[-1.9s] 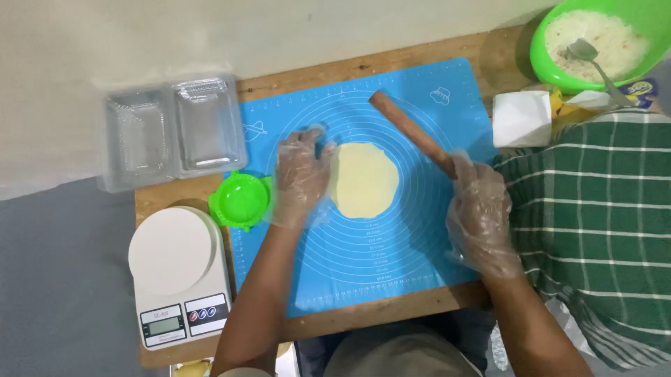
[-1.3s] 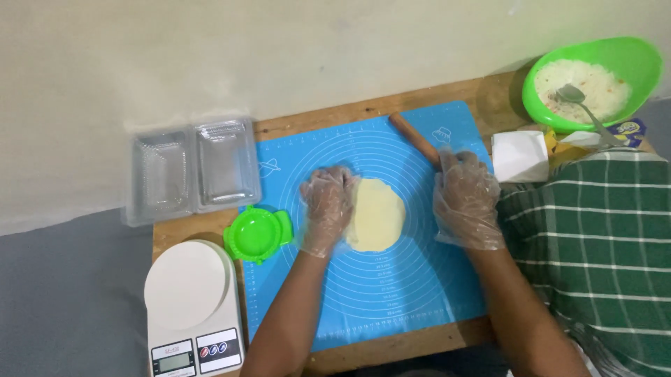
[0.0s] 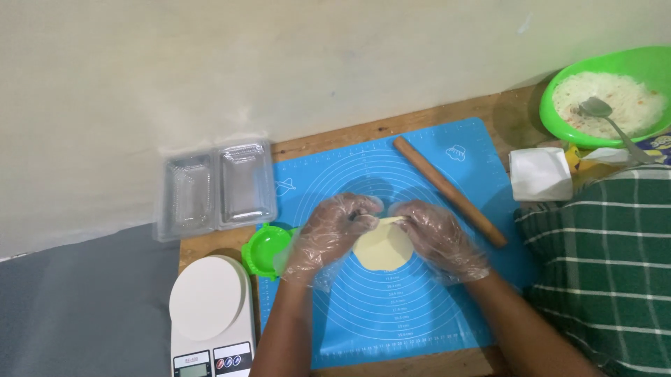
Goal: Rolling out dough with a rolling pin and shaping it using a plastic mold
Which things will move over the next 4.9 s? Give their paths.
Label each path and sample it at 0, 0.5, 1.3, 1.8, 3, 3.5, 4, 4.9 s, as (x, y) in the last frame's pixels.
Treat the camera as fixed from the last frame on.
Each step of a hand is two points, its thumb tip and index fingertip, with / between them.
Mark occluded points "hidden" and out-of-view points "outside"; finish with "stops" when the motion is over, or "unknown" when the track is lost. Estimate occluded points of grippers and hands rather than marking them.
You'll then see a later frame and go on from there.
flat round piece of dough: (383, 244) (388, 248) (395, 235) (393, 200) (380, 223) (379, 223) (378, 224) (378, 232)
left hand: (377, 219)/(383, 211) (395, 227)/(390, 225) (373, 229)/(367, 227) (360, 188)/(357, 186) (367, 243)/(363, 223) (374, 245)/(362, 232) (369, 240)/(360, 240) (366, 246)/(362, 240)
right hand: (396, 222)/(392, 215) (397, 233)/(394, 221) (407, 234)/(405, 226) (415, 208)/(408, 196) (400, 243)/(398, 239) (392, 242)/(400, 241) (392, 243)/(401, 245) (402, 258)/(405, 250)

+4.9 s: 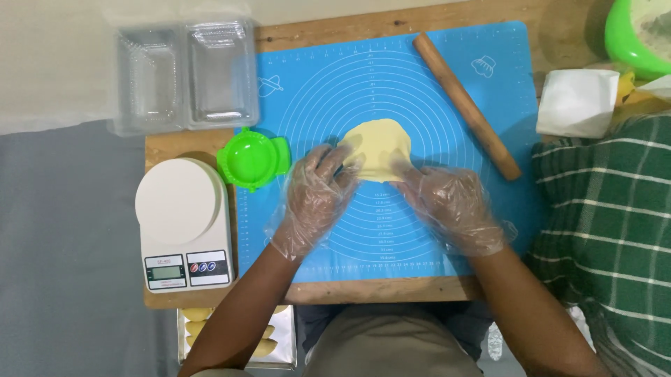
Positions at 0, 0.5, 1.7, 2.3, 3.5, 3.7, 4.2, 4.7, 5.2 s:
flat round piece of dough: (375, 151) (376, 152) (390, 157) (383, 160) (393, 159) (394, 157) (380, 148) stops
left hand: (359, 165)/(356, 158) (357, 180)/(355, 173) (419, 119)/(431, 121) (407, 145)/(413, 148) (420, 155)/(430, 128) (401, 151)/(404, 135) (383, 164)/(376, 168) (385, 170)/(377, 179) (376, 185)/(371, 193)
right hand: (398, 183)/(403, 174) (399, 195)/(402, 176) (403, 183)/(399, 168) (411, 183)/(402, 162) (408, 182)/(406, 175) (405, 183)/(406, 171) (403, 173)/(411, 172) (411, 171)/(407, 170) (419, 179)/(412, 178)

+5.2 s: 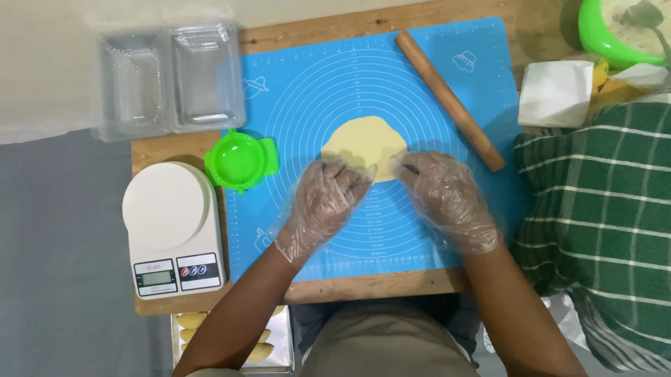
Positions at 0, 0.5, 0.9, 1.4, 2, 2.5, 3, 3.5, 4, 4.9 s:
wooden rolling pin: (450, 101) (450, 101) (450, 101) (446, 101) (406, 166) (404, 130) (405, 120) (401, 143) (391, 163) (387, 185)
left hand: (363, 182)/(359, 190) (375, 194)/(361, 192) (388, 202)/(381, 172) (388, 207)/(380, 157) (347, 189)/(326, 139) (375, 114)/(364, 75) (374, 129)/(375, 93) (357, 145)/(354, 121) (350, 153)/(355, 118) (341, 177)/(339, 155)
right hand: (406, 175)/(399, 174) (422, 166)/(416, 161) (426, 163)/(408, 150) (456, 122)/(459, 101) (430, 184)/(421, 164) (422, 113)/(428, 77) (431, 89)/(447, 54) (431, 119)/(444, 82) (413, 162)/(434, 118) (419, 205)/(419, 180)

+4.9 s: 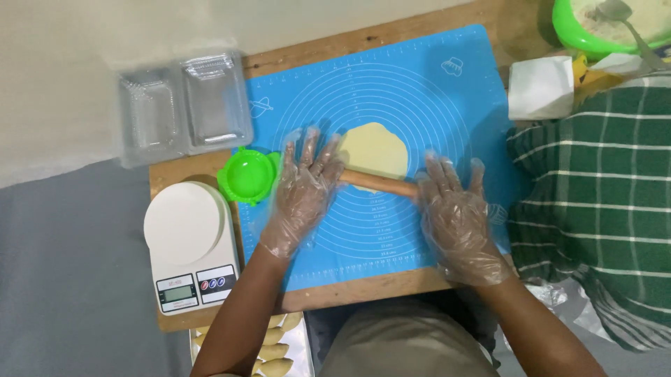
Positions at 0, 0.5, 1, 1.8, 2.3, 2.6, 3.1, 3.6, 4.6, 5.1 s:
wooden rolling pin: (390, 185) (372, 154) (381, 164) (394, 161) (392, 172) (379, 189) (382, 189) (374, 142) (384, 170) (380, 172)
left hand: (346, 182)/(343, 161) (337, 160)/(323, 140) (340, 208)/(338, 165) (363, 146)/(360, 128) (375, 144)/(382, 110) (356, 174)/(354, 137) (337, 187)/(337, 161) (337, 130)/(328, 117) (322, 218)/(340, 185) (343, 185)/(333, 166)
right hand: (422, 202)/(420, 179) (393, 153)/(396, 121) (401, 164)/(401, 123) (414, 167)/(437, 157) (395, 209)/(420, 162) (377, 245)/(399, 195) (427, 220)/(407, 190) (397, 138)/(404, 124) (411, 176)/(412, 132) (419, 170)/(418, 140)

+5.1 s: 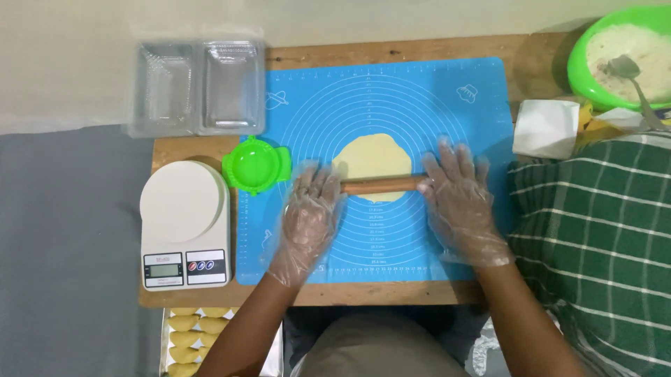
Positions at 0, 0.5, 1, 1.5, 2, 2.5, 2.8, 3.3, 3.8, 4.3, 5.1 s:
wooden rolling pin: (386, 184) (385, 141) (391, 155) (388, 173) (386, 193) (384, 204) (382, 198) (382, 174) (390, 183) (395, 186) (391, 189)
left hand: (347, 191)/(342, 171) (359, 124)/(349, 100) (370, 153)/(363, 118) (363, 175)/(366, 145) (348, 182)/(354, 157) (342, 188)/(349, 170) (328, 174)/(329, 168) (348, 167)/(338, 138) (347, 206)/(350, 181) (349, 232)/(359, 204) (360, 217)/(347, 194)
right hand: (423, 188)/(426, 159) (395, 103)/(402, 64) (408, 128)/(415, 92) (410, 166)/(429, 131) (394, 223)/(425, 180) (391, 245)/(418, 202) (407, 214)/(415, 208) (406, 168)/(418, 132) (412, 176)/(421, 139) (416, 182)/(415, 157) (421, 185)/(419, 161)

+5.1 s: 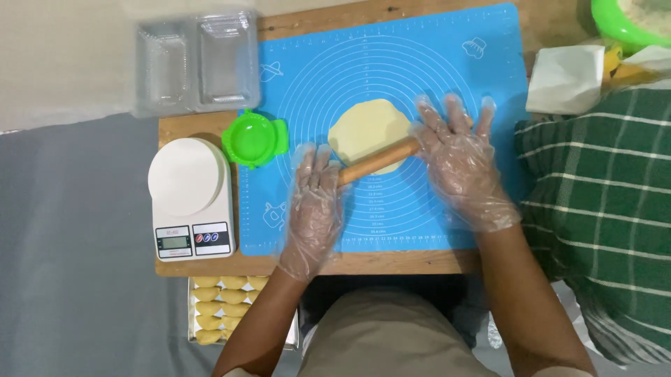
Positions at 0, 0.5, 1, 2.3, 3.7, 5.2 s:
wooden rolling pin: (386, 157) (382, 162) (389, 177) (404, 129) (390, 166) (388, 121)
left hand: (353, 187)/(339, 164) (351, 185)/(342, 141) (355, 195)/(346, 167) (392, 102)/(399, 71) (366, 160)/(370, 125) (369, 90)/(374, 56)
right hand: (419, 152)/(416, 127) (411, 162)/(404, 125) (419, 180)/(416, 147) (426, 132)/(454, 96) (411, 183)/(430, 142) (401, 144)/(425, 105)

